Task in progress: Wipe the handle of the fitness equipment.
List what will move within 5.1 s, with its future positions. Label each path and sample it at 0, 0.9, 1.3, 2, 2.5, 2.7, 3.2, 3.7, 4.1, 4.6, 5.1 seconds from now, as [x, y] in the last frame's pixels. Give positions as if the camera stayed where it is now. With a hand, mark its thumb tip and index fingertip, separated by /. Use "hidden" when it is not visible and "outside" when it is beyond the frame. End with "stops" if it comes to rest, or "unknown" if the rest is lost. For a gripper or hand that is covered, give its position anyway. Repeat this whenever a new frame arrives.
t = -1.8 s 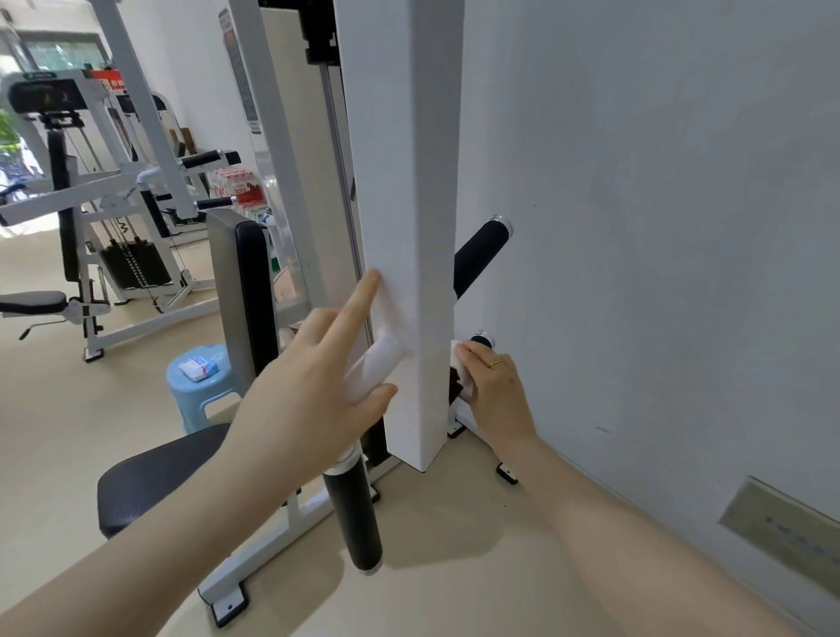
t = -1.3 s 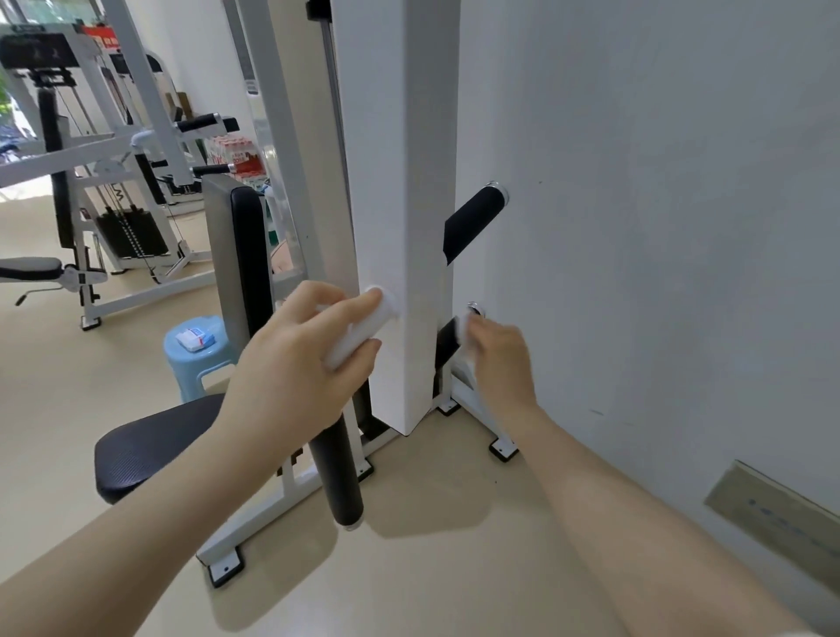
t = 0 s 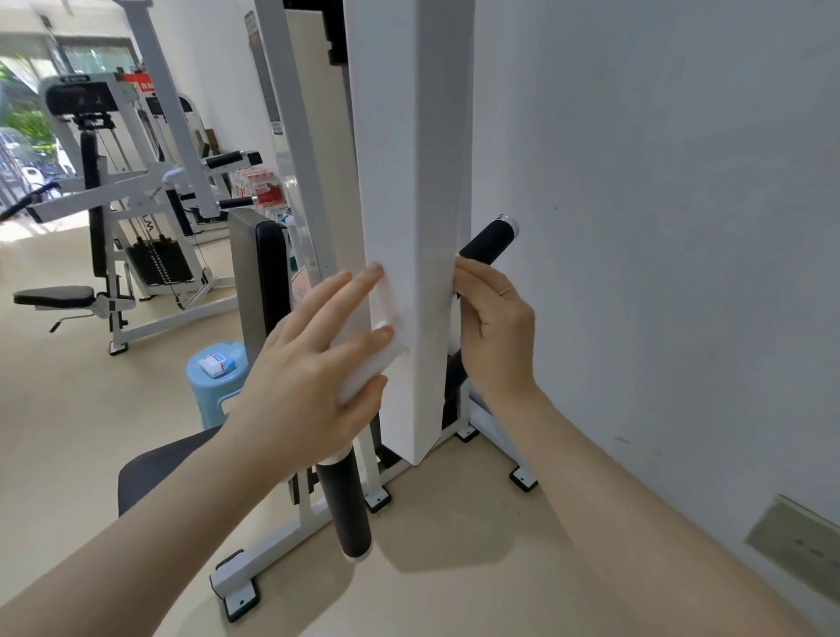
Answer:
white wet wipe: [457, 276] [510, 258] [425, 304] [148, 452] outside outside outside outside outside outside [10, 200]
left hand: [378, 375]/[383, 343] [385, 380]/[397, 350] [382, 381]/[397, 347] [219, 524]/[250, 467] outside outside outside outside outside outside [4, 203]/[6, 201]
right hand: [460, 290]/[440, 265] [499, 278]/[496, 258] [451, 340]/[436, 322] [204, 450]/[122, 462] outside outside outside outside outside outside [14, 198]/[10, 196]

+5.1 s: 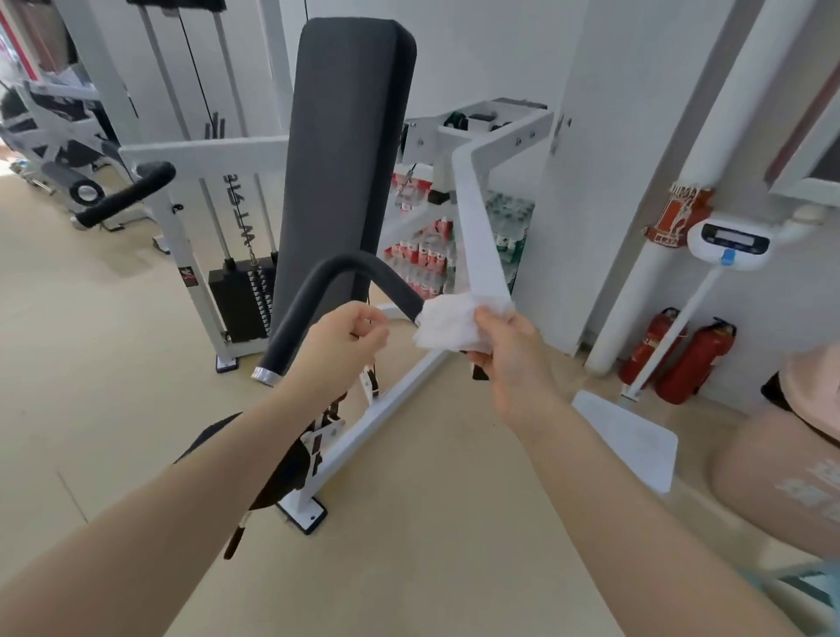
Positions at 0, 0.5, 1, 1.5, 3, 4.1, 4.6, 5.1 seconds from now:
white wet wipe: [454, 323] [409, 308] [388, 279] [381, 272] [315, 292] [279, 353] [291, 279] [294, 275]
left hand: [386, 325]/[388, 316] [364, 262]/[382, 253] [353, 255]/[362, 252] [329, 272]/[334, 271] [298, 283]/[302, 289] [310, 283]/[321, 288] [303, 277]/[320, 282] [291, 274]/[306, 275]
right hand: [476, 310]/[466, 307] [420, 275]/[423, 267] [380, 295]/[397, 276] [380, 291]/[382, 255] [309, 267]/[318, 289] [286, 326]/[286, 336] [285, 281]/[297, 280] [277, 292]/[286, 294]

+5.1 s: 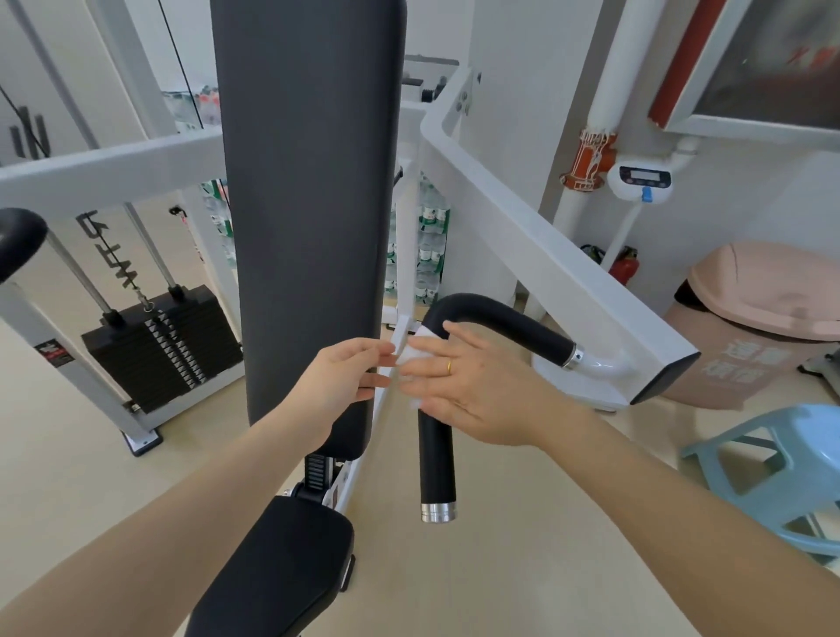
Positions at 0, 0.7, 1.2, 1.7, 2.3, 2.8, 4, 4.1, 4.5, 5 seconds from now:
white wet wipe: [415, 357] [511, 329] [511, 319] [455, 311] [465, 355] [491, 336] [435, 421] [430, 379] [436, 596] [321, 530]
left hand: [379, 350]/[400, 345] [451, 326]/[448, 285] [454, 323]/[448, 285] [402, 329]/[407, 312] [405, 340]/[424, 313] [432, 340]/[436, 296] [408, 386]/[431, 386] [401, 388]/[425, 387] [363, 410]/[392, 398] [309, 542]/[317, 530]
right hand: [421, 393]/[396, 382] [526, 335]/[511, 295] [539, 329]/[516, 305] [480, 328]/[441, 300] [474, 360]/[453, 333] [502, 312]/[498, 322] [455, 431]/[426, 395] [459, 385]/[416, 373] [423, 558]/[425, 579] [315, 530]/[299, 486]

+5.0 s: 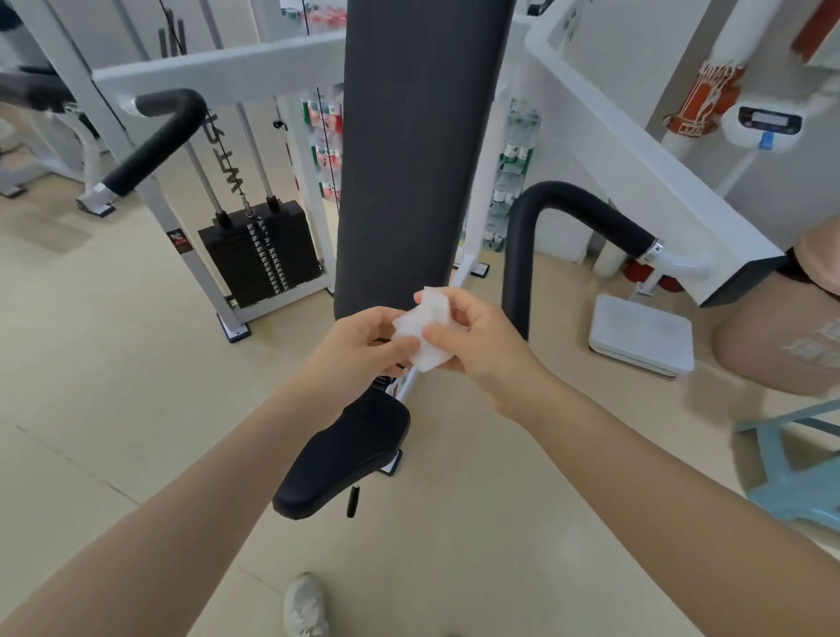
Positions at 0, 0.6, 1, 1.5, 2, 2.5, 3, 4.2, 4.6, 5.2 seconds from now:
white wet wipe: [425, 328] [157, 299] [151, 197] [131, 64] [111, 87] [178, 114] hidden hidden [163, 104] [163, 156]
left hand: [416, 334]/[423, 328] [133, 293]/[122, 294] [109, 189]/[116, 188] [119, 95]/[127, 94] [133, 109]/[147, 102] [143, 113]/[145, 113] [139, 114]/[134, 111] [170, 121]/[177, 106] [169, 116]/[177, 102] [156, 124]/[169, 93]
right hand: [421, 327]/[411, 297] [152, 295]/[156, 286] [163, 187]/[172, 183] [139, 67]/[142, 66] [95, 93]/[128, 99] [170, 117]/[187, 113] [165, 111]/[175, 106] [180, 105]/[197, 125] [144, 134]/[168, 117] [157, 185]/[136, 172]

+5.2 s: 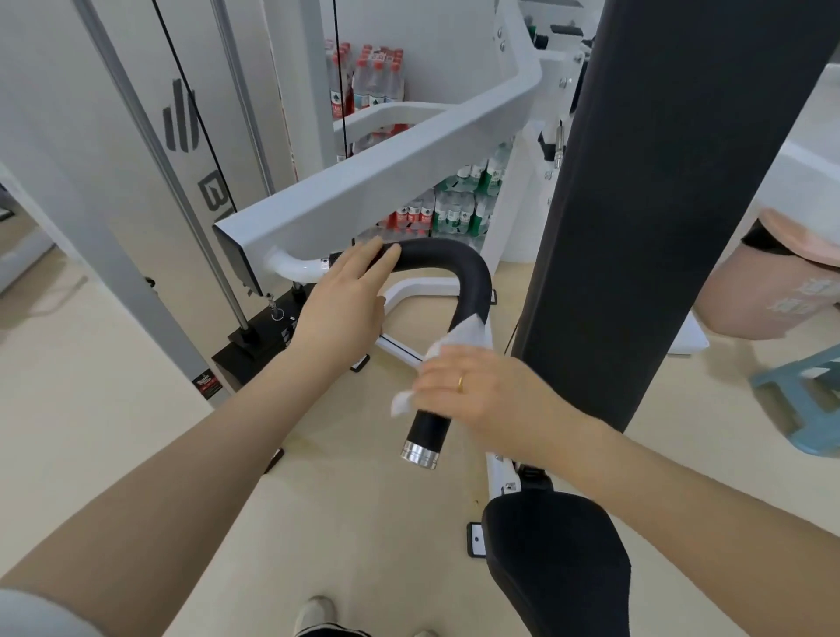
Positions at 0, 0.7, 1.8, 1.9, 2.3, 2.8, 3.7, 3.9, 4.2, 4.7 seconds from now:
white wet wipe: [446, 355] [492, 273] [476, 361] [486, 348] [445, 258] [419, 276] [388, 243] [388, 240] [361, 242] [472, 244]
left hand: [372, 294]/[388, 243] [450, 328]/[471, 297] [455, 359]/[479, 310] [446, 347]/[467, 302] [343, 248]/[368, 223] [340, 269]/[358, 239] [360, 266]/[363, 253] [359, 271]/[359, 255] [352, 279]/[344, 261] [435, 282]/[452, 260]
right hand: [449, 402]/[417, 393] [483, 313]/[490, 270] [480, 354]/[466, 321] [470, 360]/[474, 317] [412, 296]/[414, 261] [427, 263]/[424, 277] [405, 191]/[370, 252] [407, 178]/[384, 241] [386, 193]/[369, 253] [505, 204]/[461, 248]

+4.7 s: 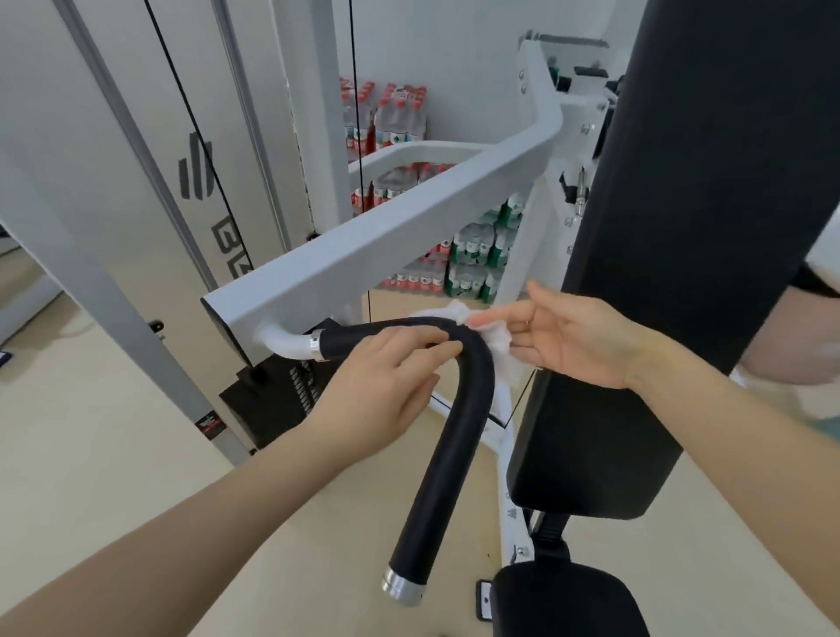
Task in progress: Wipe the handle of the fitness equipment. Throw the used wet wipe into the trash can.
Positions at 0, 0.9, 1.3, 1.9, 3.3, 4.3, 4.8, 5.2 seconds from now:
white wet wipe: [475, 327] [485, 395] [439, 405] [469, 376] outside outside outside outside
left hand: [431, 371]/[453, 345] [456, 442]/[475, 417] [438, 421]/[452, 387] [390, 448]/[418, 429] outside/[792, 626] outside outside outside
right hand: [513, 286]/[463, 330] [486, 432]/[486, 386] [461, 432]/[445, 412] [493, 419]/[470, 380] outside/[738, 625] outside outside outside

